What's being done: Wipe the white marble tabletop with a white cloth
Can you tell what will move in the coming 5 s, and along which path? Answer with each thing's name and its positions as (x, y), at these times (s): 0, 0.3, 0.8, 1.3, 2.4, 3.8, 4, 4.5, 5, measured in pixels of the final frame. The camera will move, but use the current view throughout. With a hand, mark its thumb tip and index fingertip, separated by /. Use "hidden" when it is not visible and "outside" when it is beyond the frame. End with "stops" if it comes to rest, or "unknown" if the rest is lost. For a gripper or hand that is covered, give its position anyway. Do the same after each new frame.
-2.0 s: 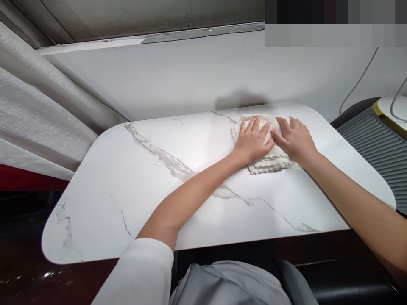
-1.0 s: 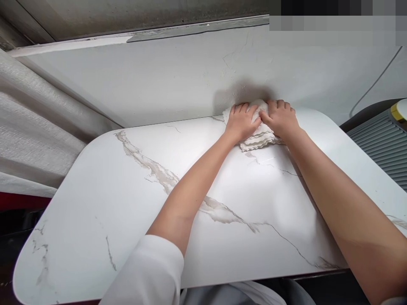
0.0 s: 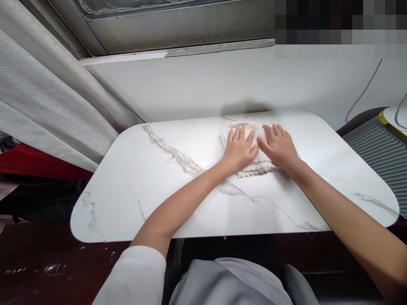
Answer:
white cloth with scalloped edges: (252, 150) (262, 186) (256, 211) (232, 209) (223, 128) (201, 151) (203, 172) (181, 213) (161, 200)
left hand: (256, 145)/(252, 132) (270, 186)/(266, 162) (257, 205)/(252, 178) (231, 194)/(231, 175) (220, 116)/(222, 112) (197, 142)/(201, 134) (198, 162)/(202, 150) (177, 200)/(185, 181) (155, 186)/(163, 172)
right hand: (259, 138)/(262, 127) (271, 174)/(276, 155) (260, 197)/(270, 171) (235, 194)/(233, 171) (226, 119)/(225, 111) (203, 145)/(206, 132) (203, 167)/(205, 151) (181, 213)/(179, 187) (158, 204)/(154, 179)

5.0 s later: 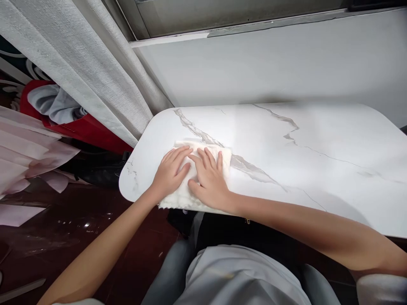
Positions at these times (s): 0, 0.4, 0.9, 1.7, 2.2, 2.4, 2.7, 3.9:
white cloth with scalloped edges: (193, 176) (206, 138) (208, 119) (197, 116) (176, 119) (171, 124) (161, 138) (147, 173)
left hand: (189, 162)/(195, 151) (202, 128)/(206, 122) (202, 109)/(208, 106) (191, 104)/(197, 102) (170, 110)/(175, 107) (164, 115)/(169, 112) (154, 128)/(161, 123) (139, 164)/(147, 152)
right hand: (192, 179)/(188, 156) (207, 134)/(209, 122) (209, 115)/(212, 105) (197, 110)/(200, 102) (176, 116)/(181, 105) (169, 123)/(174, 111) (159, 138)/(165, 122) (145, 169)/(148, 153)

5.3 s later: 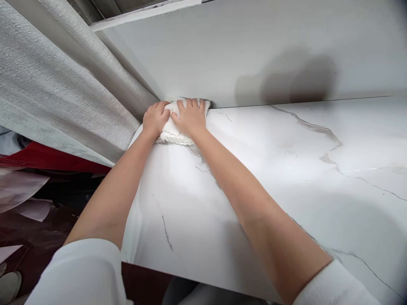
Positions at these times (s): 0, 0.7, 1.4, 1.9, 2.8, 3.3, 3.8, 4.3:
white cloth with scalloped edges: (174, 122) (192, 128) (170, 201) (172, 238) (215, 189) (213, 138) (216, 123) (231, 121)
left hand: (165, 111)/(170, 105) (182, 118)/(186, 108) (155, 190)/(160, 169) (155, 228)/(158, 199) (209, 185)/(211, 162) (209, 127)/(210, 117) (211, 110)/(214, 103) (228, 109)/(230, 101)
right hand: (174, 111)/(180, 104) (192, 121)/(198, 110) (167, 203)/(172, 175) (166, 253)/(166, 212) (217, 174)/(206, 160) (219, 122)/(211, 118) (221, 108)/(213, 104) (238, 108)/(231, 102)

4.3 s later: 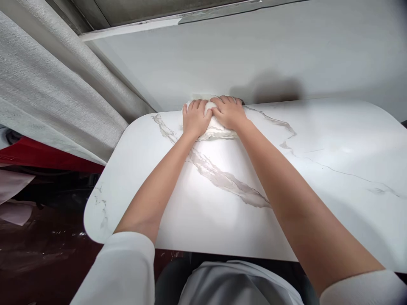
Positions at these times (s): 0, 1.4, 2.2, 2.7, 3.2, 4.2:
white cloth with scalloped edges: (212, 119) (232, 193) (286, 229) (294, 189) (270, 131) (289, 119)
left hand: (207, 109)/(210, 102) (232, 184)/(224, 169) (291, 222)/(283, 186) (298, 180)/(294, 153) (271, 120)/(270, 111) (291, 105)/(291, 99)
right hand: (215, 108)/(211, 103) (238, 180)/(228, 162) (293, 218)/(281, 183) (303, 171)/(289, 151) (277, 116)/(271, 109) (297, 92)/(288, 95)

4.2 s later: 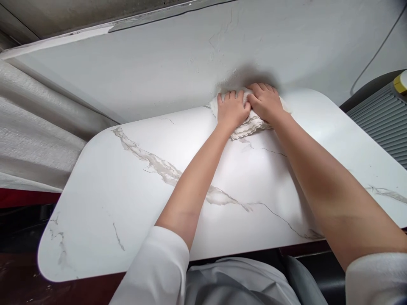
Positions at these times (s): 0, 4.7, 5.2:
white cloth with scalloped edges: (249, 114) (347, 209) (329, 214)
left hand: (245, 100)/(246, 95) (372, 217)/(363, 178) (340, 219)/(331, 181)

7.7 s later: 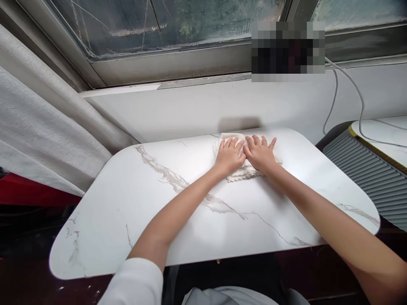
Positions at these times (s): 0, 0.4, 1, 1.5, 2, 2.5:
white cloth with scalloped edges: (244, 158) (252, 206) (228, 229) (213, 171) (210, 148) (204, 145)
left hand: (243, 153)/(243, 143) (256, 200)/(252, 177) (224, 214)/(232, 193) (207, 157)/(207, 149) (204, 135)/(207, 132) (198, 133)/(202, 131)
right hand: (246, 146)/(247, 138) (256, 191)/(251, 172) (228, 213)/(226, 188) (213, 160)/(212, 149) (211, 137)/(208, 132) (204, 134)/(204, 132)

